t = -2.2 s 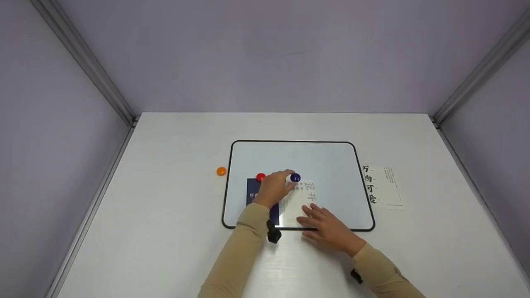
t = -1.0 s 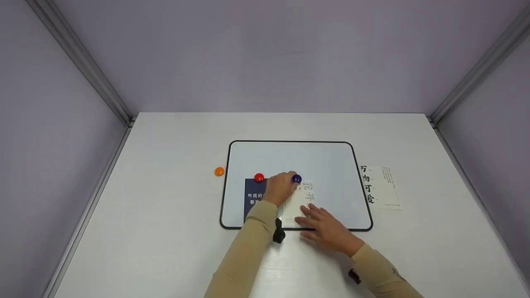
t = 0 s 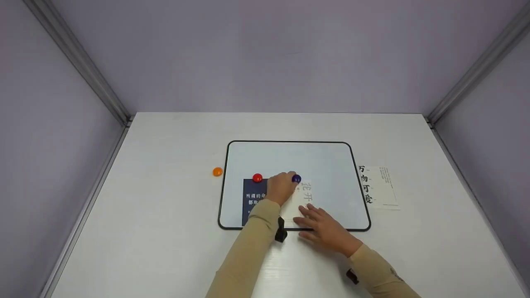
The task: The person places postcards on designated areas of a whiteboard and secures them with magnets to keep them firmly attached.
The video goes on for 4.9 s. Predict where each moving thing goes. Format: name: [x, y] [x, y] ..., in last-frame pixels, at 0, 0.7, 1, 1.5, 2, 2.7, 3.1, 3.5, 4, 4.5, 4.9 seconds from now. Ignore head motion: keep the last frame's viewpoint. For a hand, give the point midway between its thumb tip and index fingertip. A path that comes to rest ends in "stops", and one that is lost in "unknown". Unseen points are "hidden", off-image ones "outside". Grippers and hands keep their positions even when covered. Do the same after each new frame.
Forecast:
left hand: [296, 177] [295, 176] [293, 176] [294, 180] [293, 185] [286, 195] [276, 198] [267, 200] [253, 204] [243, 212] [241, 215]
right hand: [297, 225] [297, 224] [297, 223] [297, 223] [299, 220] [303, 219] [305, 219] [305, 217] [310, 216] [313, 215] [316, 213]

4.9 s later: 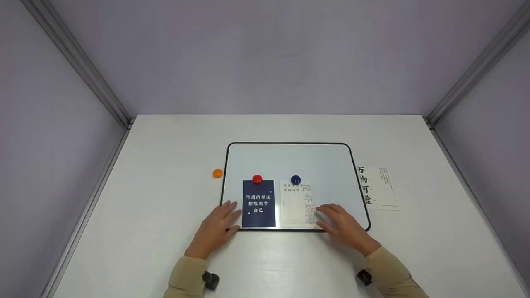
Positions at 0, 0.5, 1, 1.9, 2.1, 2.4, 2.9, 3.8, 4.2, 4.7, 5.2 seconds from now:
right hand: [316, 214] [317, 213] [321, 210] [341, 203] [345, 202] unknown

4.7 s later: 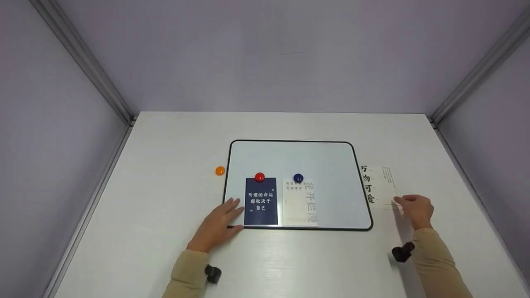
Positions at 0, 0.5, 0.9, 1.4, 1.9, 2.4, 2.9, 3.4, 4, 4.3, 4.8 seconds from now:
white postcard with bold black calligraphy: [381, 187] [381, 187] [381, 187] [381, 187] [382, 187] [382, 187] [383, 186] [385, 184] [382, 183] [378, 184] [365, 191]
right hand: [398, 198] [396, 201] [394, 202] [394, 202] [396, 201] [397, 201] [401, 199] [400, 198] [397, 196] [393, 197] [379, 203]

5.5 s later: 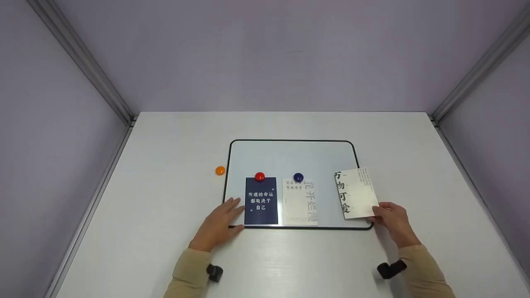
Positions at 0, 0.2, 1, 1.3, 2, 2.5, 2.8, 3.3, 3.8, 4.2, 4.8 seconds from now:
white postcard with bold black calligraphy: [357, 193] [355, 194] [349, 197] [347, 198] [341, 200] [339, 201] stops
right hand: [372, 206] [370, 207] [365, 209] [364, 213] [359, 215] [355, 217] [353, 217] [354, 217] [355, 214] [347, 212] [337, 218]

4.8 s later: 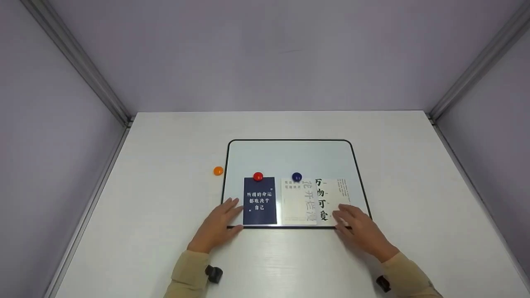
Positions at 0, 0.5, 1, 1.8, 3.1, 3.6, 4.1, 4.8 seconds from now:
left hand: [243, 214] [244, 213] [239, 202] [229, 189] [217, 175] [217, 172] stops

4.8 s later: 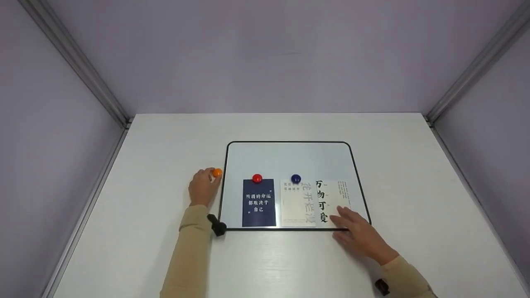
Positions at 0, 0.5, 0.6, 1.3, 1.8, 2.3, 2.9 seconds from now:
orange round magnet: [217, 172] [218, 169] [219, 169] [223, 169] [230, 170] [239, 169] [247, 169]
left hand: [219, 172] [220, 170] [221, 169] [225, 169] [232, 170] [240, 170] [248, 170]

